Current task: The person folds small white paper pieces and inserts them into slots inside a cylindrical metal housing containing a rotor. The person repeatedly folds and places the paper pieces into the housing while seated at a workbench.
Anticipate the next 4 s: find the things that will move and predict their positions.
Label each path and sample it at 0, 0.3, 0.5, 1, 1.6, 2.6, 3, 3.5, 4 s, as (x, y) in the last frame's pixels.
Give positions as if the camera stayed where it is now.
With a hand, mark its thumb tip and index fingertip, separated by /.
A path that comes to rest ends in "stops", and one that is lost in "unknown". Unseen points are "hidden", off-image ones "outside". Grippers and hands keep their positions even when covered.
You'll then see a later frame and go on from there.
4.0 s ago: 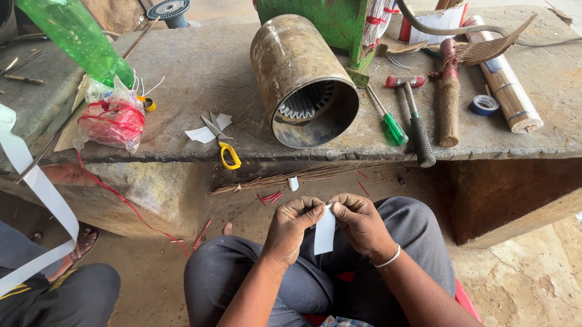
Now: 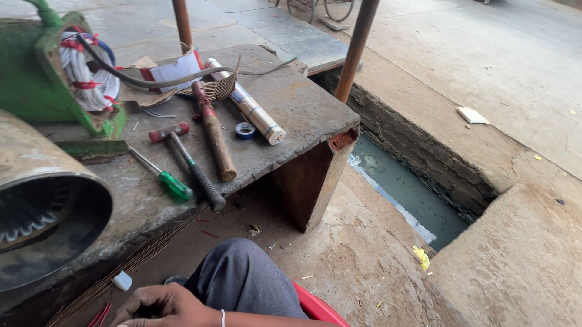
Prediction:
small white paper strip: hidden outside outside outside outside (112, 307) (123, 303) (108, 318) outside
right hand: (132, 324)/(131, 324) outside outside outside outside outside/(123, 300) (138, 311)/(136, 287) outside outside

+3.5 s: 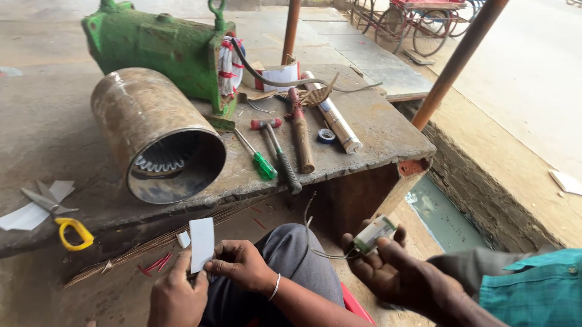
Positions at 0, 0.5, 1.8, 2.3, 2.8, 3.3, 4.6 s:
small white paper strip: (202, 243) (203, 254) (213, 241) (206, 261) (193, 267) (199, 268) (173, 287)
left hand: (202, 273)/(191, 245) (200, 270)/(191, 251) (207, 266)/(205, 267) (197, 268)/(187, 268) (179, 262)/(174, 247) (185, 264)/(187, 258) (170, 262)/(168, 256)
right hand: (209, 265)/(204, 260) (210, 274)/(209, 265) (214, 265)/(215, 246) (211, 274)/(210, 253) (218, 276)/(207, 265) (203, 286)/(198, 256) (197, 298)/(179, 283)

